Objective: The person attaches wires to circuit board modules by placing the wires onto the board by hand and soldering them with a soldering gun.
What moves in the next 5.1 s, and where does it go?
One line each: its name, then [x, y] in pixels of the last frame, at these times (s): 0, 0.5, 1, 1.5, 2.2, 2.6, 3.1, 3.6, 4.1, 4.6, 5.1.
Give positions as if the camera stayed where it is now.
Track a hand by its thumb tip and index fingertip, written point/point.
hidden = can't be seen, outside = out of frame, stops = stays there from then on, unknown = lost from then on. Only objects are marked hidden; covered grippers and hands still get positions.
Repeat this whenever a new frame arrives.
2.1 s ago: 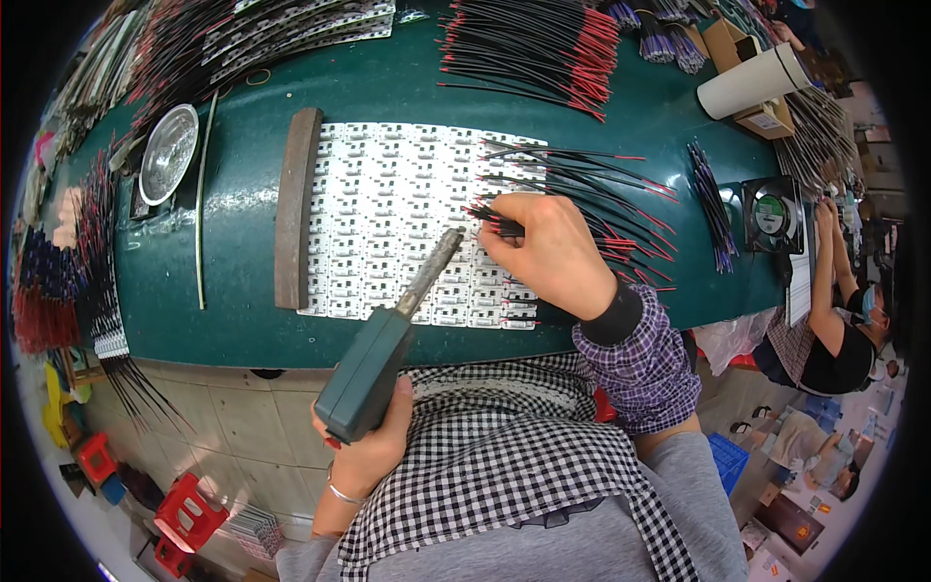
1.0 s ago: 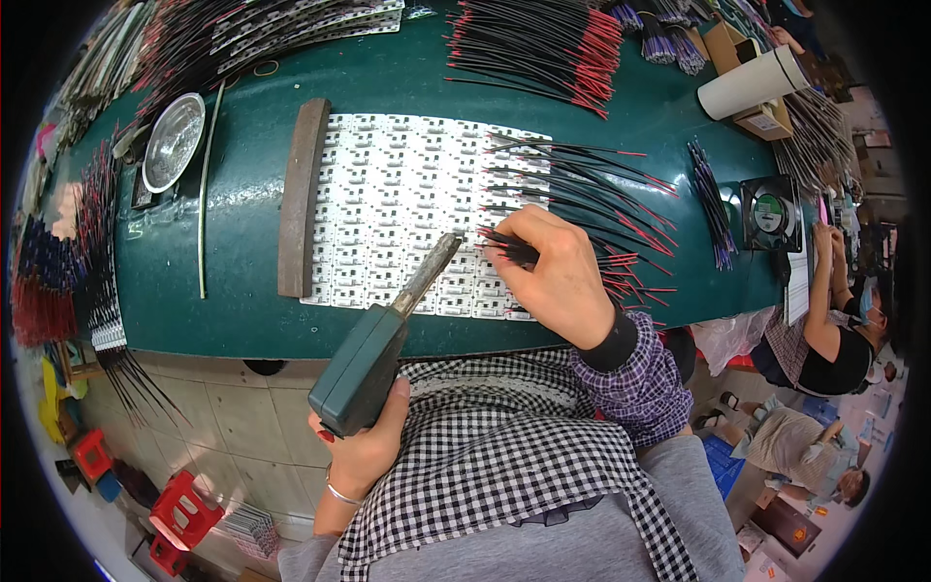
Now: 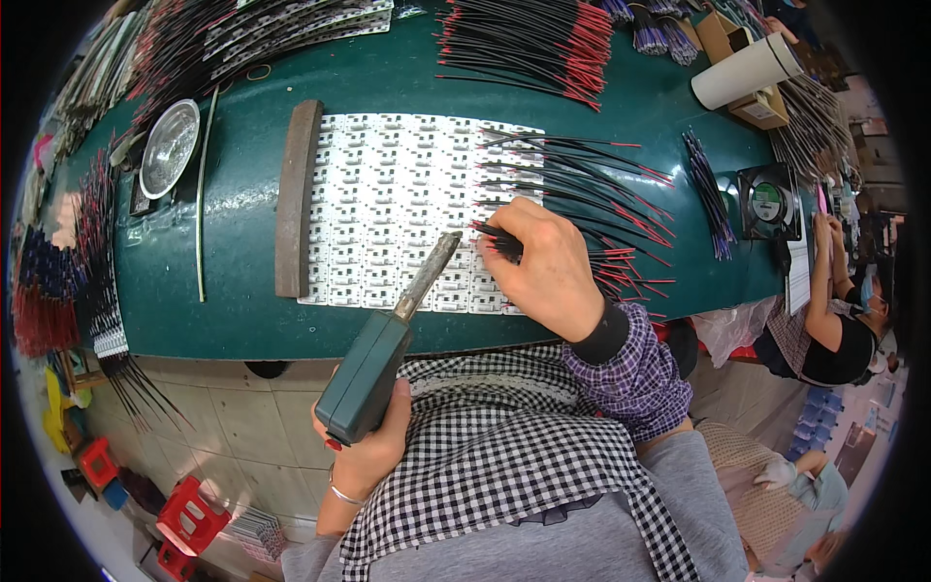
green soldering gun: [375, 355] [387, 351] [365, 362] [363, 364] [378, 364] [387, 365] [379, 374] [388, 370] [357, 382] [370, 384] [378, 384]
bunch of black red-tipped wires: [547, 255] [545, 233] [547, 240] [548, 268] [548, 266] [548, 265] [549, 263] [545, 251] [566, 267] [546, 285] [547, 282]
left hand: [403, 382]/[391, 370] [408, 381]/[396, 373] [397, 395]/[374, 366] [393, 399]/[366, 364] unknown
right hand: [489, 248]/[497, 235] [490, 236]/[495, 221] [495, 241]/[500, 227] [515, 270]/[488, 243] [499, 263]/[499, 255] [492, 264]/[500, 256] [495, 266]/[499, 258] [492, 261]/[497, 253] [525, 261]/[513, 243] [493, 290]/[493, 278] [495, 283]/[497, 274]

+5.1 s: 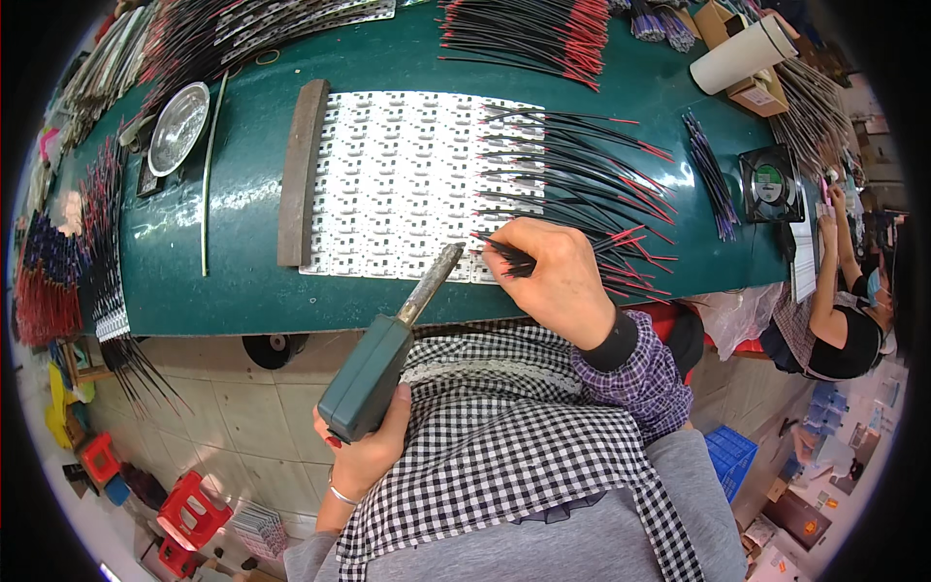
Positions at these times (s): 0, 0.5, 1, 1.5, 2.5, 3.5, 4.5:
green soldering gun: [378, 359] [387, 360] [381, 365] [359, 372] [367, 376] [372, 386] [344, 389]
bunch of black red-tipped wires: [550, 255] [550, 254] [549, 240] [550, 246] [552, 277] [545, 273] [552, 269]
left hand: [402, 386]/[391, 376] [407, 387]/[397, 381] [402, 391]/[393, 381] [391, 398]/[374, 380] [398, 399]/[383, 387] [396, 406]/[387, 399] [379, 411]/[355, 384]

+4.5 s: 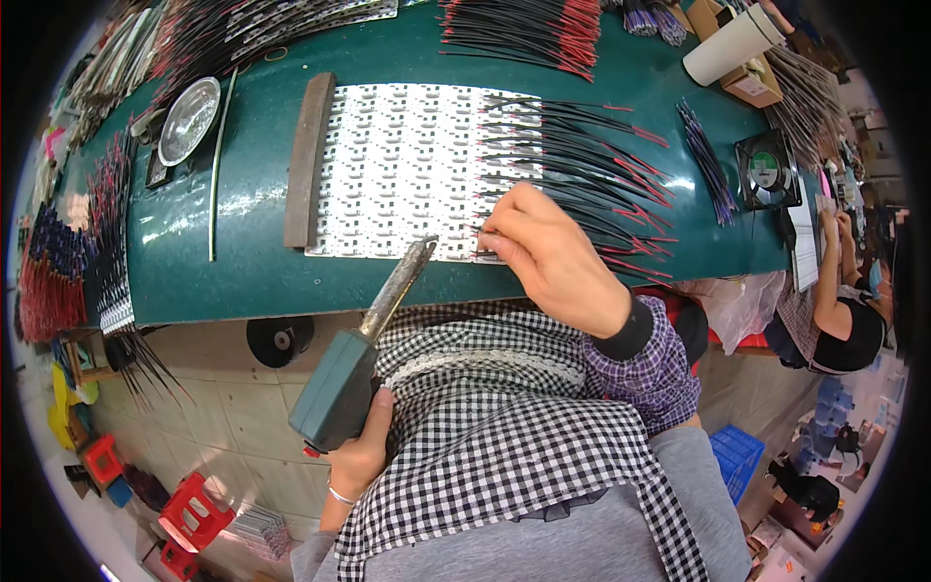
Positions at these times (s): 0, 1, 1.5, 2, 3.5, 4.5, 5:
green soldering gun: [346, 372] [354, 364] [365, 364] [361, 370] [347, 356] [368, 349] [360, 359]
bunch of black red-tipped wires: [553, 247] [527, 258] [528, 257] [525, 247] [524, 239] stops
left hand: [381, 396]/[358, 368] [381, 395]/[361, 369] [391, 388]/[378, 379] [388, 395]/[368, 371] [378, 377]/[365, 371] [386, 372]/[376, 361] [384, 378]/[370, 363]
right hand: [487, 245]/[489, 239] [462, 252]/[466, 249] [464, 253]/[467, 247] [463, 245]/[467, 240] [462, 235]/[466, 229] stops

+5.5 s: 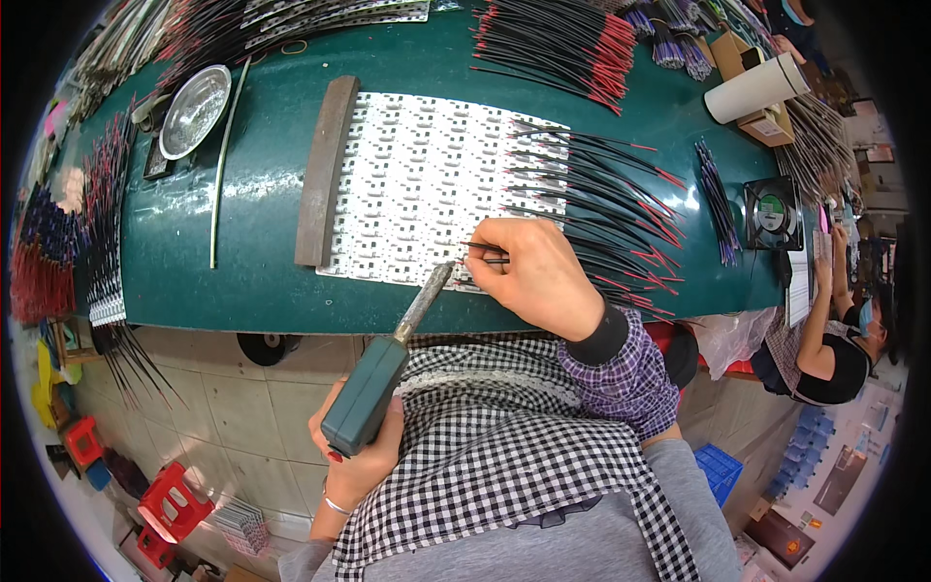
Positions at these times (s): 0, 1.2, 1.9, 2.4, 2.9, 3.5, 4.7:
green soldering gun: [375, 375] [353, 364] [365, 360] [368, 363] [347, 376] [346, 356] [361, 345]
bunch of black red-tipped wires: [538, 262] [538, 261] [537, 259] [538, 253] [540, 253] [542, 239] [536, 236]
left hand: [392, 402]/[382, 391] [382, 398]/[362, 364] [392, 385]/[379, 372] [391, 388]/[377, 370] [386, 402]/[367, 373] [378, 387]/[357, 350] [390, 375]/[373, 349]
right hand: [477, 256]/[480, 254] [483, 243]/[486, 242] [480, 244]/[487, 241] [481, 243]/[487, 241] [485, 243]/[489, 243] [496, 230]/[480, 210] [485, 221]/[489, 226]

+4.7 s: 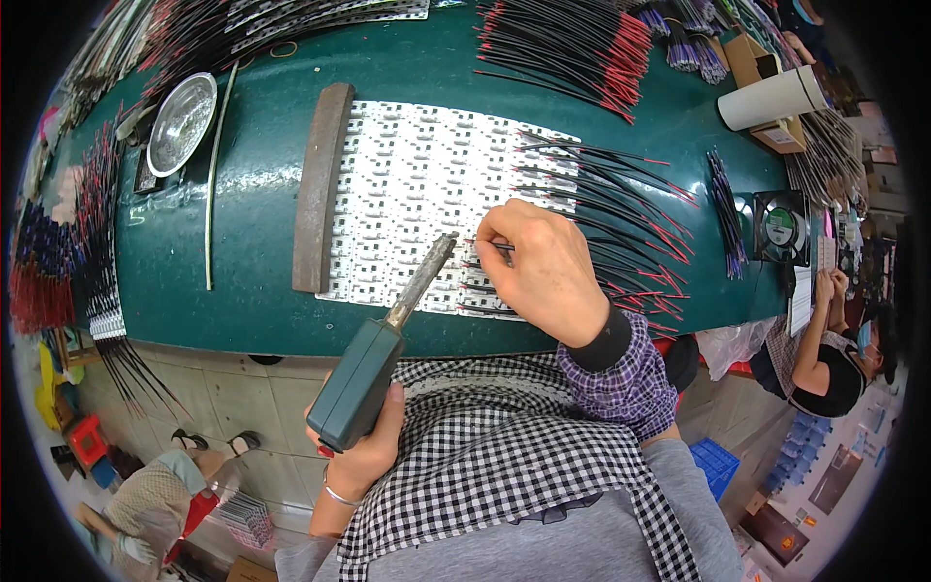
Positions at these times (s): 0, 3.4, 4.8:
green soldering gun: [365, 364] [323, 297] [293, 289]
left hand: [395, 393]/[377, 368] [373, 320]/[348, 292] [338, 321]/[303, 287]

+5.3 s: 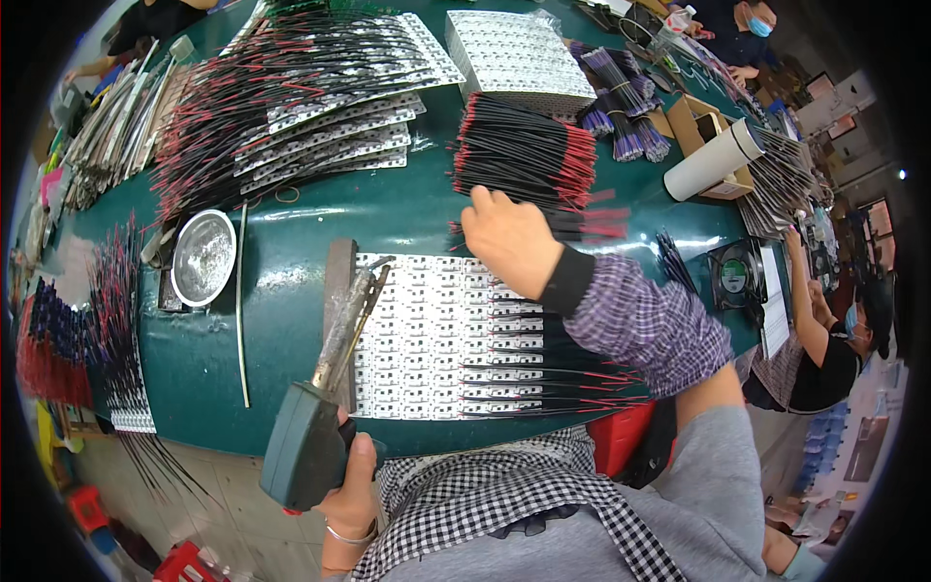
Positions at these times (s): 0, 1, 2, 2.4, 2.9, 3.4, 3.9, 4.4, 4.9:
green soldering gun: [311, 422] [393, 356] [389, 361] [394, 357] [376, 370] [343, 363] [363, 376] [381, 372] [389, 371]
bunch of black red-tipped wires: [535, 228] [518, 270] [515, 270] [517, 261] [515, 268] [525, 269] [523, 282] [515, 283] [513, 284]
left hand: [360, 437]/[317, 409] [422, 388]/[400, 373] [413, 390]/[398, 378] [419, 388]/[402, 377] [405, 398]/[385, 377] [378, 390]/[353, 363] [392, 405]/[369, 377] [401, 404]/[383, 377] [416, 402]/[396, 388]
right hand: [484, 241]/[481, 228] [478, 269]/[481, 259] [480, 268]/[482, 258] [478, 269]/[481, 261] [480, 262]/[482, 255] [490, 266]/[488, 240] [480, 279]/[487, 270] [475, 282]/[481, 277] [475, 282]/[482, 282]

